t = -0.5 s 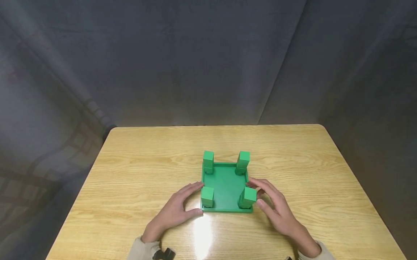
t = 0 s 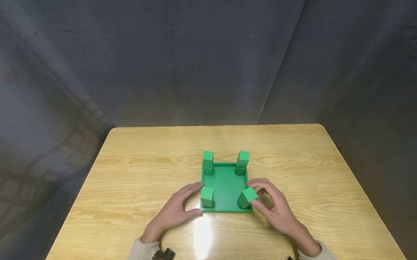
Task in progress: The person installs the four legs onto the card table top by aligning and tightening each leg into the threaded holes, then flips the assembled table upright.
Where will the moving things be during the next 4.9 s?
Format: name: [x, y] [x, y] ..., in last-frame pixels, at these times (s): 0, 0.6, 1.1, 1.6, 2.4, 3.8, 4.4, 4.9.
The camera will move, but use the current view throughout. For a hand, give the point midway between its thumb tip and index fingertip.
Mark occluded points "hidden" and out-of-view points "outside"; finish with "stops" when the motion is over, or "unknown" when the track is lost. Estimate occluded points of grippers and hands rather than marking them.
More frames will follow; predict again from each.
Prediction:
green square table leg: [247, 197] [247, 198] [247, 198] [247, 198] [247, 198] [256, 195] [261, 199] [257, 176]
left hand: [205, 200] [205, 200] [205, 200] [206, 200] [207, 202] [207, 200] [201, 195] [200, 191]
right hand: [253, 196] [254, 199] [255, 197] [261, 191] [248, 199] [256, 199] [270, 195] [265, 195]

